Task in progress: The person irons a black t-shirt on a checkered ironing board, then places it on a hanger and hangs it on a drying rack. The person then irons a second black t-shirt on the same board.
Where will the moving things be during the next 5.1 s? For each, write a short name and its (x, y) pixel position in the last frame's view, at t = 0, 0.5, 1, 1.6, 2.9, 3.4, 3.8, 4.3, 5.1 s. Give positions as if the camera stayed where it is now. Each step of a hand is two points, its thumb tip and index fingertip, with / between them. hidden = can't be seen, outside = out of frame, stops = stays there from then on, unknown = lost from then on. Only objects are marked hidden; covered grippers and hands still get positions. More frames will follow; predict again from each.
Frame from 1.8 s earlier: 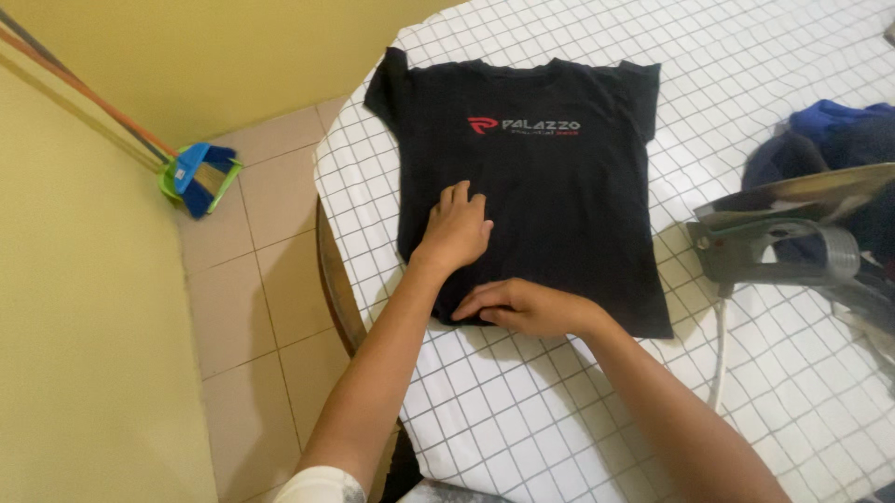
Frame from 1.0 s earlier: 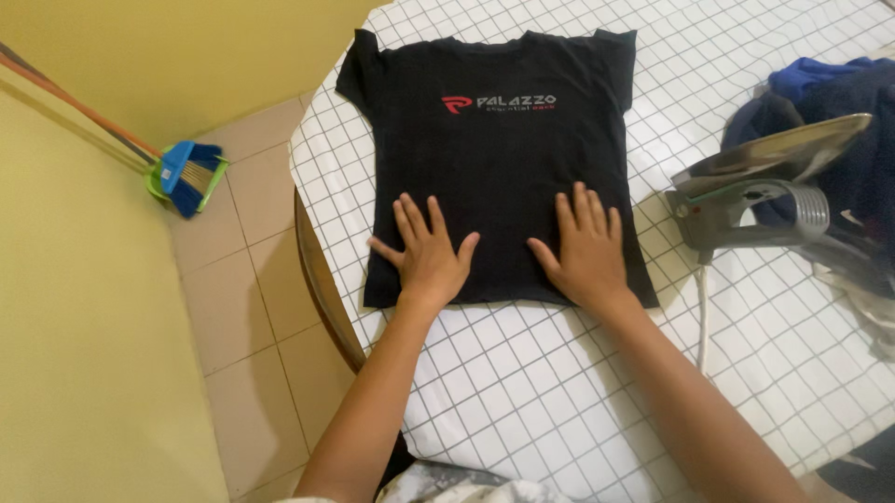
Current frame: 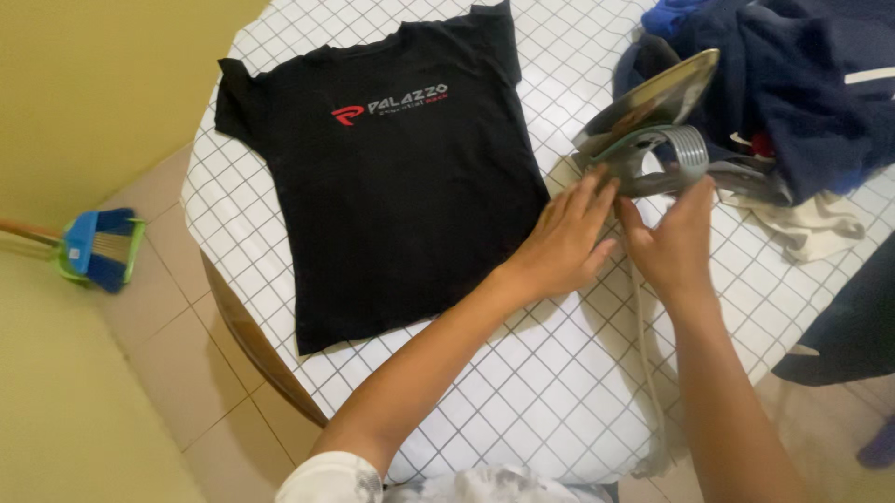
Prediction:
grey clothes iron: (650, 137) (589, 89) (412, 169) (416, 132) (382, 108) (375, 89) (386, 91) stops
left hand: (614, 246)/(610, 177) (433, 169)/(434, 139) (263, 146)/(251, 120) (277, 142)/(243, 114) (281, 141)/(255, 106) stops
right hand: (627, 202)/(663, 176) (581, 108)/(589, 84) (342, 136)/(325, 87) (338, 83)/(323, 51) (308, 57)/(285, 29) (300, 43)/(278, 6) (310, 48)/(285, 13) (313, 51)/(287, 16) (316, 51)/(294, 18)

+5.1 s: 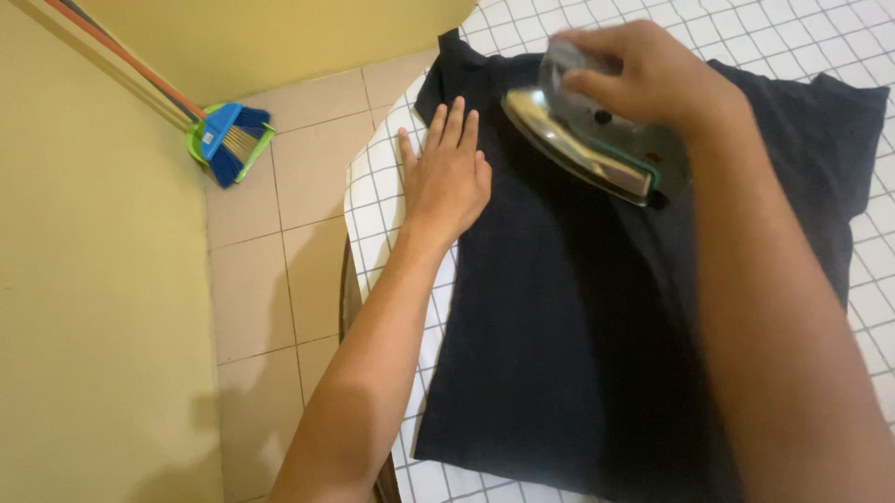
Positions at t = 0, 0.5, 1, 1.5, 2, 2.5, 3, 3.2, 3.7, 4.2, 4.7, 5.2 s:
grey clothes iron: (594, 133) (591, 135) (598, 147) (591, 133) (591, 130) (598, 136) (595, 129) (595, 145) (599, 133) (603, 152) (598, 143) (599, 160)
left hand: (478, 160)/(469, 115) (476, 160)/(467, 116) (477, 159)/(468, 114) (474, 158)/(465, 112) (474, 157)/(464, 113) (480, 150)/(448, 109) (484, 154)/(465, 108) stops
right hand: (575, 84)/(562, 40) (569, 90)/(553, 42) (573, 110)/(550, 67) (567, 91)/(554, 44) (565, 89)/(551, 35) (572, 91)/(560, 38) (572, 84)/(561, 32) (571, 102)/(553, 53) (579, 91)/(565, 42) (586, 115)/(568, 68) (580, 102)/(564, 55) (575, 124)/(559, 74)

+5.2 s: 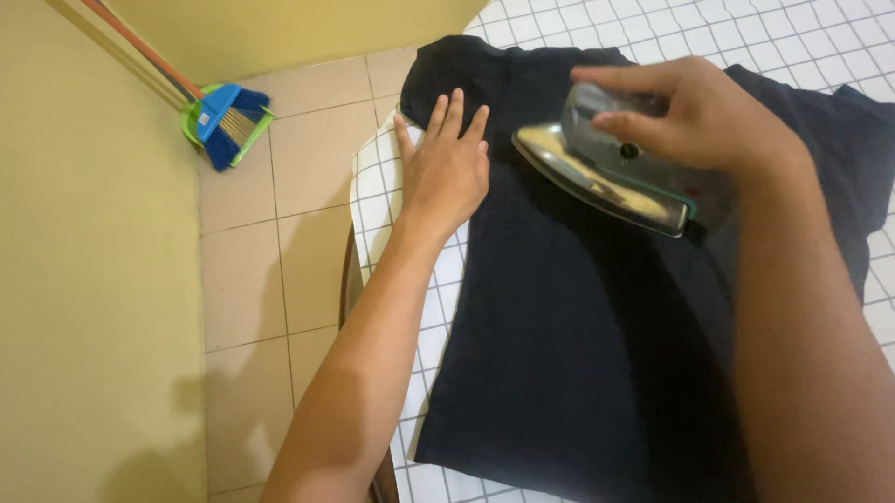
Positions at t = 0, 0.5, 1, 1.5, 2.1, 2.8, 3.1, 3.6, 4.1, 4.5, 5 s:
grey clothes iron: (620, 165) (614, 164) (617, 152) (618, 163) (626, 172) (625, 174) (629, 173) (632, 160) (633, 170) (639, 159) (590, 180)
left hand: (481, 146)/(482, 109) (482, 148)/(482, 110) (486, 148)/(485, 109) (487, 150)/(486, 111) (486, 150)/(485, 110) (485, 150)/(485, 111) (488, 150)/(487, 112) (492, 147)/(493, 110) (493, 145)/(494, 106) (494, 142)/(493, 103) (537, 119)/(527, 106)
right hand: (598, 127)/(584, 75) (594, 122)/(575, 71) (597, 111)/(587, 57) (592, 123)/(575, 70) (596, 139)/(574, 80) (600, 138)/(585, 86) (601, 142)/(582, 88) (611, 123)/(604, 68) (612, 138)/(602, 78) (612, 118)/(608, 59) (576, 100)/(567, 83)

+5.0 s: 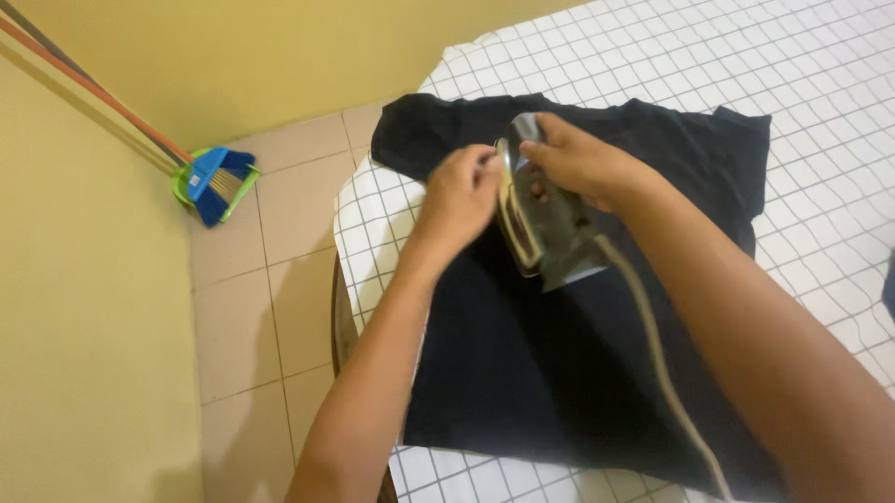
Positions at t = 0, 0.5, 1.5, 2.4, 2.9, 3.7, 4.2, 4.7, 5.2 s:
grey clothes iron: (545, 207) (473, 206) (472, 173) (473, 172) (466, 160) (474, 166) (469, 175) (472, 180) (485, 165)
left hand: (495, 160)/(486, 150) (490, 174)/(458, 130) (501, 123)/(493, 98) (499, 118)/(497, 81) (494, 107)/(480, 71) (503, 122)/(498, 87) (503, 135)/(506, 101) (507, 142)/(516, 109) (518, 125)/(522, 92)
right hand: (524, 142)/(516, 129) (557, 167)/(560, 131) (559, 174)/(559, 137) (562, 172)/(562, 135) (562, 172)/(565, 132) (564, 170)/(566, 133) (569, 161)/(578, 124) (565, 170)/(569, 131) (573, 176)/(582, 134)

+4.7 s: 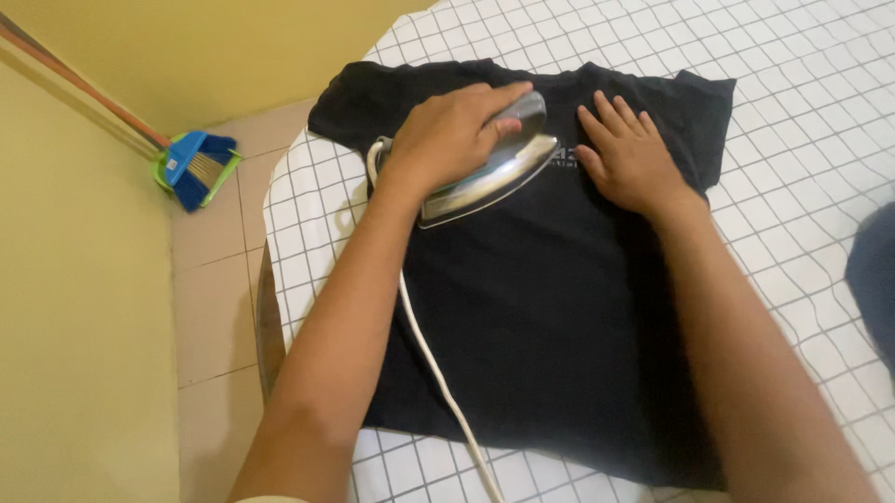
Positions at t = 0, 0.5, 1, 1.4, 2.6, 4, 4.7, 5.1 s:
grey clothes iron: (475, 165) (490, 149) (498, 154) (498, 150) (511, 140) (521, 142) stops
black t-shirt with Palazzo logo: (538, 251) (538, 251) (538, 251) (538, 251) (538, 251) (463, 265) (468, 264) (469, 261)
left hand: (515, 123)/(526, 85) (528, 104)/(534, 65) (538, 102)/(545, 58) (542, 93)/(545, 52) (554, 86)/(554, 45) (572, 99)/(581, 60) stops
right hand: (578, 154)/(584, 110) (587, 161)/(599, 115) (584, 159)/(610, 113) (582, 162)/(606, 115) (662, 126)/(715, 90) (638, 91)/(638, 69) (720, 74)/(727, 68) (698, 123)/(741, 93)

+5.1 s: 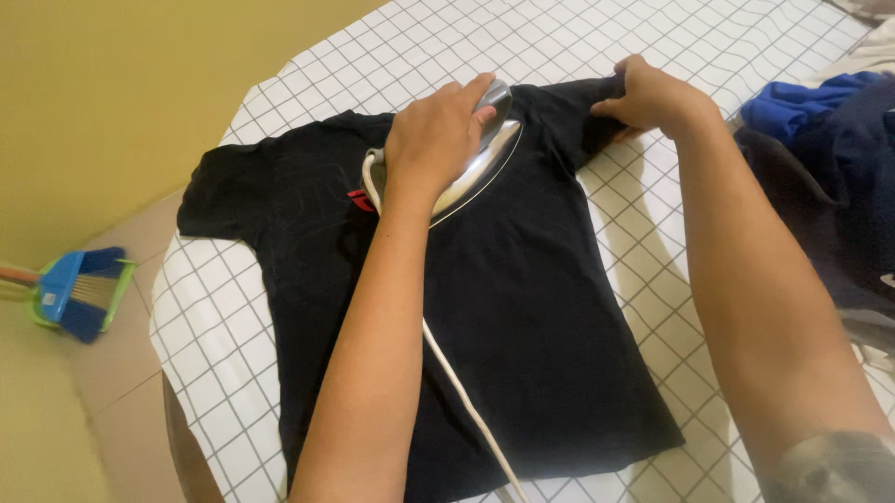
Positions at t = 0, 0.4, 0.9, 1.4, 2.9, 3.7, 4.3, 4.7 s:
grey clothes iron: (459, 158) (460, 154) (440, 178) (494, 216) (505, 196) (517, 180) (537, 188) (524, 191)
black t-shirt with Palazzo logo: (441, 284) (437, 283) (427, 343) stops
left hand: (493, 110)/(489, 72) (492, 107)/(486, 70) (427, 88)/(412, 72) (392, 202)/(380, 169) (412, 206)/(401, 167) (407, 206)/(396, 166) (410, 205)/(398, 164) (445, 182)/(440, 144)
right hand: (598, 106)/(624, 73) (589, 102)/(608, 75) (458, 129)/(484, 105) (478, 167)/(484, 138) (475, 141)/(465, 97) (495, 122)/(494, 75) (511, 140)/(510, 91) (500, 138)/(497, 88)

